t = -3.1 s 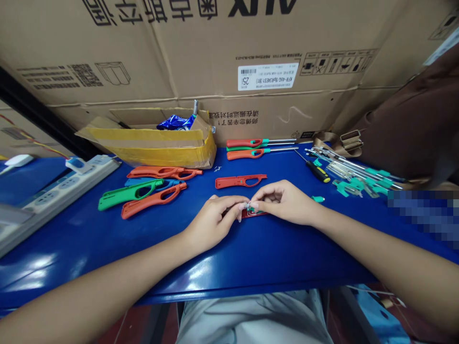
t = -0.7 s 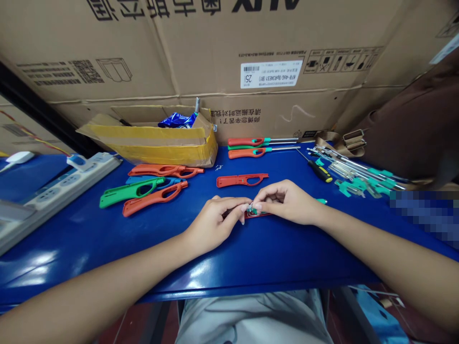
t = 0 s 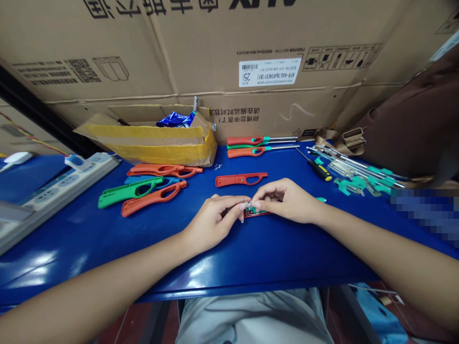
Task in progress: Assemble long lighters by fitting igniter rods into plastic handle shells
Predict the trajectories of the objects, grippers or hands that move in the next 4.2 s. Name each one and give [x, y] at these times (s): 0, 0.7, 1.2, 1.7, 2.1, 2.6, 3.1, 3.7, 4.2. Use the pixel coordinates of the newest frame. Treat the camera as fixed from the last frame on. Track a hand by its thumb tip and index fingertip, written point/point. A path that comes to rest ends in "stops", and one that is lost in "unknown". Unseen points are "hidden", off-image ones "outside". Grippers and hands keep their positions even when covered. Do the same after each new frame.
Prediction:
metal igniter rod with teal tip: [320, 200] [320, 200] [316, 198] [315, 199] [315, 198] [309, 201] [318, 200] [309, 197] [315, 195]
left hand: [247, 205]/[256, 203] [244, 201]/[253, 201] [244, 204]/[253, 203] [245, 203]/[250, 196] [245, 205]/[250, 199] [247, 208]/[248, 194] [233, 220]/[246, 201] [247, 218]/[251, 204] [241, 208]/[250, 200]
right hand: [251, 206]/[252, 209] [251, 203]/[249, 205] [251, 204]/[251, 208] [251, 204]/[250, 205] [250, 204]/[251, 208] [247, 214]/[245, 211] [252, 207]/[251, 203] [250, 214]/[247, 209] [258, 213]/[246, 206]

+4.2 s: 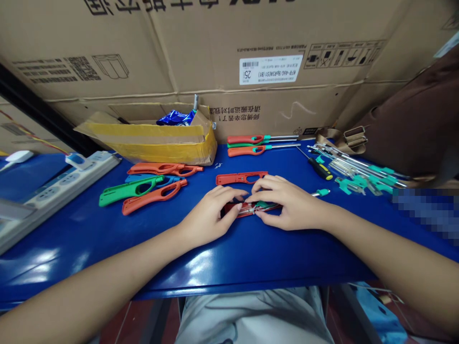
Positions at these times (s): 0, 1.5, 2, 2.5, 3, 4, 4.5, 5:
red handle shell with teal trigger: [245, 210] [250, 203] stops
metal igniter rod with teal tip: [316, 194] [281, 203] hidden hidden hidden hidden hidden [283, 203]
left hand: [242, 206]/[250, 198] [241, 207]/[250, 198] [240, 208]/[256, 204] [238, 209]/[255, 205] [236, 209]/[256, 206] [237, 209]/[253, 207] [237, 208]/[253, 207] [233, 210]/[258, 207]
right hand: [259, 212]/[246, 205] [272, 195]/[270, 195] [269, 206]/[263, 204] [263, 204]/[262, 204] [265, 204]/[266, 204] [273, 202]/[277, 200] [272, 201]/[275, 200] [270, 185]/[263, 184]

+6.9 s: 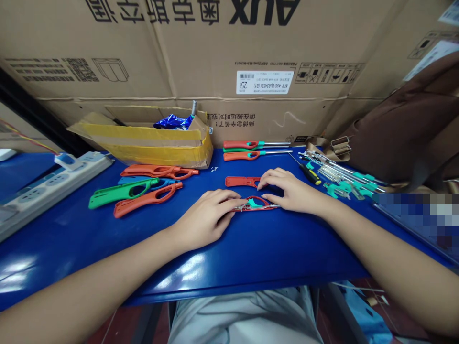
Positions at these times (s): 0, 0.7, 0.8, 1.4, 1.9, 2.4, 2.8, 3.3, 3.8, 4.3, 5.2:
red handle cover half: [249, 182] [253, 185] [250, 191] [242, 200] [241, 204] [241, 204] [241, 204] [240, 204] [244, 205] [247, 203] [245, 198]
metal igniter rod with teal tip: [278, 206] [286, 206] [284, 205] hidden hidden hidden [315, 200] [314, 198] [316, 196] [312, 192] hidden
left hand: [233, 212]/[250, 205] [231, 201]/[238, 184] [232, 202]/[239, 185] [226, 208]/[232, 196] [226, 212]/[230, 202] [226, 212]/[230, 203] [227, 211]/[230, 204] [228, 213]/[230, 205] [228, 215]/[233, 203] [239, 213]/[235, 210] [236, 209]/[230, 210]
right hand: [264, 196]/[259, 192] [266, 176]/[269, 180] [263, 178]/[265, 182] [254, 209]/[247, 196] [253, 210]/[246, 199] [253, 212]/[247, 200] [253, 211]/[246, 199] [253, 211]/[245, 197] [259, 212]/[246, 198] [256, 210]/[247, 200] [263, 204]/[264, 202]

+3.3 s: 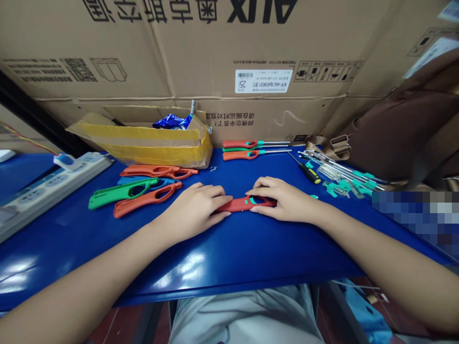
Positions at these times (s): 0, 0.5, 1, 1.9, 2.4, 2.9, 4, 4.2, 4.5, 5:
red handle shell with teal trigger: [240, 208] [244, 208] [246, 206] [245, 201] [249, 195] [246, 195] [245, 201] [243, 197] [244, 197] [247, 199]
red handle cover half: [240, 204] [244, 204] [247, 203] [245, 198] [249, 192] [246, 192] [245, 198] [243, 194] [244, 194] [248, 196]
left hand: [228, 212]/[230, 204] [228, 214]/[233, 202] [239, 213]/[235, 209] [236, 208]/[230, 209] [235, 204]/[236, 200] [234, 188]/[234, 192] [239, 208]/[244, 199] [236, 204]/[240, 197] [237, 202]/[242, 195] [234, 205]/[239, 193]
right hand: [253, 210]/[245, 197] [259, 212]/[246, 197] [256, 210]/[247, 199] [263, 203]/[264, 201] [268, 194]/[269, 196] [264, 203]/[260, 188] [259, 204]/[259, 204] [263, 201]/[269, 203] [262, 200]/[268, 202] [269, 201]/[270, 198]

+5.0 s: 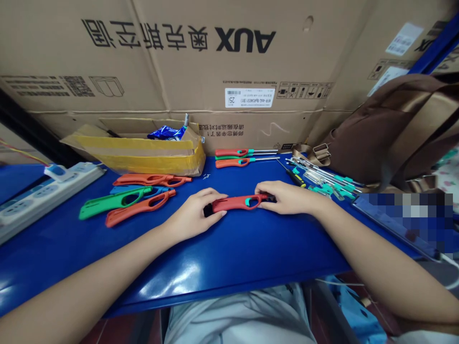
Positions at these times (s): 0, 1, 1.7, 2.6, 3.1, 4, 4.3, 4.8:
metal igniter rod with teal tip: hidden [282, 196] [295, 194] [289, 193] [295, 191] [274, 195] stops
black and yellow screwdriver: [293, 175] [294, 167] [240, 183] [234, 184] [244, 179] [250, 176] stops
tiny silver screw: hidden hidden hidden [207, 176] [215, 176] [215, 187] [217, 189] [220, 193]
left hand: [226, 211]/[231, 199] [221, 209]/[225, 200] [228, 214]/[231, 204] [230, 214]/[232, 203] [230, 214]/[232, 203] [218, 189]/[222, 189] [218, 189]/[221, 189] [220, 193]/[222, 193]
right hand: [259, 205]/[260, 202] [292, 173]/[298, 173] [244, 189]/[242, 181] [240, 190]/[239, 181] [248, 183]/[247, 176] [265, 165]/[269, 176] stops

